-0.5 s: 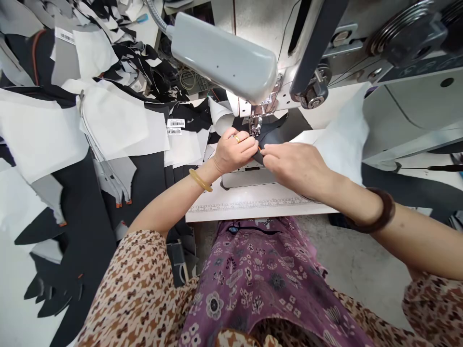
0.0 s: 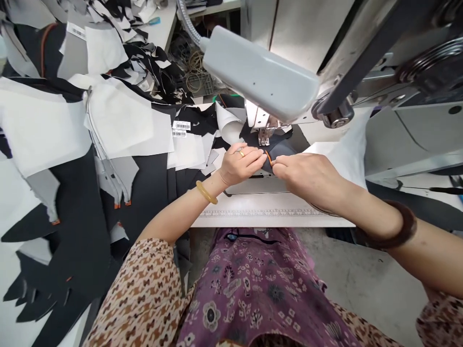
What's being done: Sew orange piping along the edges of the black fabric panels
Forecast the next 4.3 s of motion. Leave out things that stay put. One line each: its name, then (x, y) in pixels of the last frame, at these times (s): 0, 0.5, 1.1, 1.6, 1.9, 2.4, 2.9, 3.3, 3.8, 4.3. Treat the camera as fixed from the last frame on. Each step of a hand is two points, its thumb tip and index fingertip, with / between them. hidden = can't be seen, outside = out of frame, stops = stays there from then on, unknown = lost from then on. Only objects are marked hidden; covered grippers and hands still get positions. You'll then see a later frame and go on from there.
black and white fabric panel with orange piping: (284, 147) (283, 153) (283, 159) (281, 153) (284, 152) (282, 146) (281, 149) (283, 148) (279, 141) (287, 160)
left hand: (259, 158)/(265, 158) (265, 160)/(261, 165) (268, 157)/(264, 160) (265, 157)/(266, 155) (261, 165)/(268, 160) (261, 157)/(268, 152) (263, 155)/(262, 153) (262, 159)/(268, 158) (260, 154)/(256, 158) (269, 158)/(263, 162)
right hand: (290, 169)/(288, 180) (283, 177)/(286, 182) (297, 187)/(295, 185) (303, 172)/(293, 172) (290, 180)/(283, 188) (304, 168)/(296, 175) (303, 157)/(294, 159) (280, 174)/(279, 181) (279, 164)/(277, 173) (290, 192)/(292, 189)

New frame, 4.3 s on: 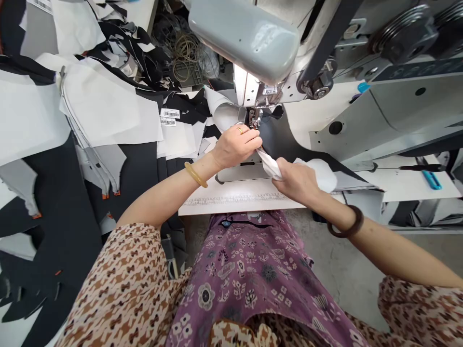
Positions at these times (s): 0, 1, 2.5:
black and white fabric panel with orange piping: (276, 143) (273, 137) (267, 134)
right hand: (280, 174)/(281, 171) (274, 166)/(269, 173) (264, 156)/(263, 161)

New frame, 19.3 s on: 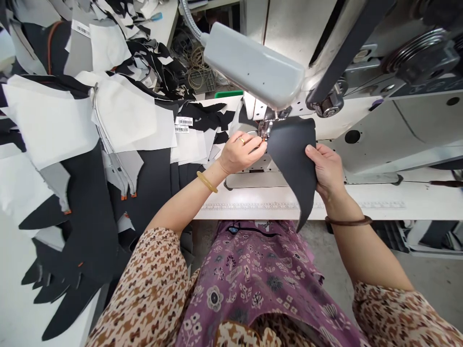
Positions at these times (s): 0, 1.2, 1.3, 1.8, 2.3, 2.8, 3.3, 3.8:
black and white fabric panel with orange piping: (136, 140) (119, 145) (146, 151) (246, 208) (240, 221) (242, 215) (256, 187) (267, 182)
left hand: (259, 147)/(265, 149) (152, 159)/(147, 157) (172, 158)/(168, 157) (204, 186)/(206, 185) (219, 183)/(214, 191) (225, 163)/(229, 167) (246, 132)/(243, 118) (239, 152)/(257, 152)
right hand: (305, 147)/(306, 152) (281, 176)/(285, 161) (243, 189)/(247, 178) (309, 237)/(307, 228) (243, 189)/(244, 178) (236, 181)/(246, 178) (257, 149)/(262, 156) (277, 141)/(288, 158)

